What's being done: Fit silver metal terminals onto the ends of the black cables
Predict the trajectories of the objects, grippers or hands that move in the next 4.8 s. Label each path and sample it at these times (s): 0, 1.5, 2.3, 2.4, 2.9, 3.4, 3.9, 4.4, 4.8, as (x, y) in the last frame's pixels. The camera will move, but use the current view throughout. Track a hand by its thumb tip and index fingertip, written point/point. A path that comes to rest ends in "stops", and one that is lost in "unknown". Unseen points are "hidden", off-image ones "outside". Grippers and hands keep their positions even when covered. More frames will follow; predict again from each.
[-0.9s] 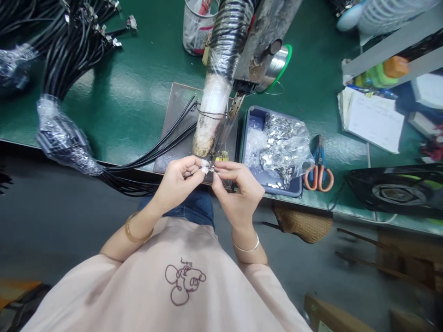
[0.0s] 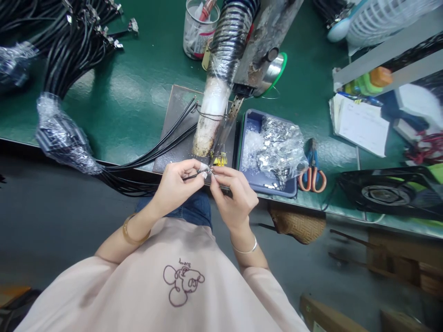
black cable: (192, 175) (192, 172) (189, 206) (188, 209) (186, 184) (194, 187) (192, 187) stops
small silver terminal: (210, 171) (210, 170) (208, 213) (207, 222) hidden hidden hidden hidden hidden
small silver terminal: hidden hidden hidden (252, 174) (230, 186) (213, 185) stops
left hand: (205, 177)/(206, 178) (207, 174)/(206, 176) (204, 218)/(199, 222) (204, 225)/(199, 227) (206, 186)/(201, 187) (208, 187)/(202, 190) (205, 188)/(199, 192) (202, 187)/(198, 192) (201, 188)/(197, 193)
right hand: (213, 176)/(210, 181) (214, 175)/(212, 182) (261, 176)/(259, 182) (253, 171)/(254, 178) (230, 185)/(230, 186) (216, 181)/(212, 190) stops

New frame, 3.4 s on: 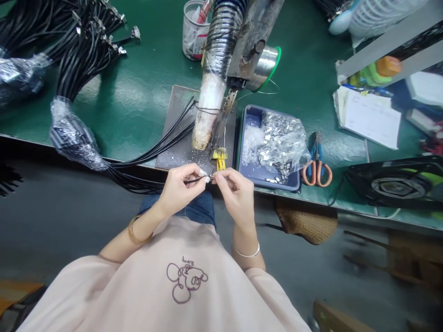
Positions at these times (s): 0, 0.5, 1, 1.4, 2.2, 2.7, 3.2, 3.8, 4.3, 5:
left hand: (207, 180)/(201, 183) (205, 181)/(199, 185) (201, 180)/(198, 185) (201, 181)/(197, 186) (199, 179)/(194, 188) stops
right hand: (215, 174)/(212, 183) (212, 175)/(211, 186) (215, 175)/(210, 183) (216, 175)/(212, 183) (210, 175)/(208, 186) (211, 174)/(209, 188) (209, 175)/(207, 190) (211, 174)/(207, 189) (211, 175)/(207, 191) (217, 174)/(213, 182)

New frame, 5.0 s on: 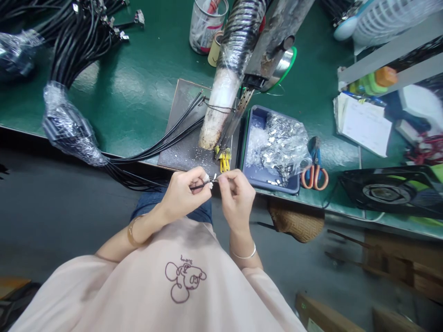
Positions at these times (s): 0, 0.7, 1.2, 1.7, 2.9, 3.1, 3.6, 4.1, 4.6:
black cable: (198, 186) (197, 184) (197, 186) (197, 185) (194, 183) (192, 181) (192, 178) (194, 172) (197, 166)
small silver terminal: (215, 179) (215, 181) (215, 182) (216, 181) (216, 178) (215, 178) (214, 175) (215, 168) (218, 164)
left hand: (206, 185)/(201, 190) (206, 184)/(200, 191) (206, 184)/(201, 191) (205, 185)/(200, 191) (206, 181)/(211, 184) (209, 181)/(212, 185) (211, 178)/(211, 181) (216, 171)/(214, 174) (213, 166)/(212, 170)
right hand: (223, 175)/(218, 182) (219, 175)/(214, 188) (220, 176)/(214, 189) (221, 176)/(214, 188) (222, 176)/(221, 184) (218, 180)/(216, 178) (245, 181)/(243, 169) (220, 175)/(219, 180) (221, 171)/(221, 175)

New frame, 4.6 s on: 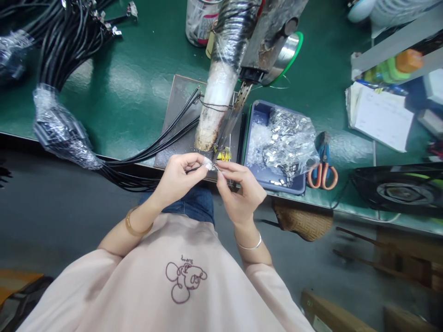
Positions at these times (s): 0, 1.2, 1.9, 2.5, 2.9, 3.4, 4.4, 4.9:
black cable: (193, 169) (194, 199) hidden hidden hidden hidden hidden hidden
black cable: hidden hidden (174, 135) (193, 227) (191, 176) (195, 181) (204, 183) (193, 175)
small silver terminal: hidden hidden hidden (273, 192) (221, 175) (219, 178) (214, 180) (215, 174)
left hand: (209, 168)/(209, 173) (210, 203)/(194, 209) (178, 138)/(184, 140) (203, 235)/(206, 246) (213, 179)/(207, 179) (214, 184)/(212, 184) (209, 183)/(210, 193) (214, 177)/(212, 181)
right hand: (218, 173)/(217, 178) (260, 217)/(259, 224) unknown

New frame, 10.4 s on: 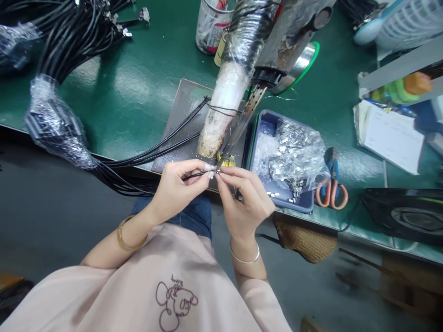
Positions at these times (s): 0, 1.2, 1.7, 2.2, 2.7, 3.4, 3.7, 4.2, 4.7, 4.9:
black cable: (195, 175) (196, 197) (195, 197) (193, 188) (200, 193) (198, 195) (193, 194) (197, 194) stops
small silver terminal: (217, 171) (216, 194) (221, 193) hidden hidden hidden hidden hidden hidden hidden
small silver terminal: hidden hidden (263, 184) (224, 188) (219, 189) (216, 190) (217, 187) (218, 191) stops
left hand: (210, 175)/(214, 177) (209, 194)/(209, 202) (209, 196)/(222, 201) (207, 187)/(205, 195) (208, 188)/(207, 201) (206, 191)/(205, 204) stops
right hand: (219, 175)/(216, 179) (222, 196)/(218, 207) (261, 179)/(266, 186) (228, 193)/(225, 194) (225, 185)/(217, 194) (217, 191)/(213, 198) (235, 190)/(228, 198) (224, 187)/(216, 196) stops

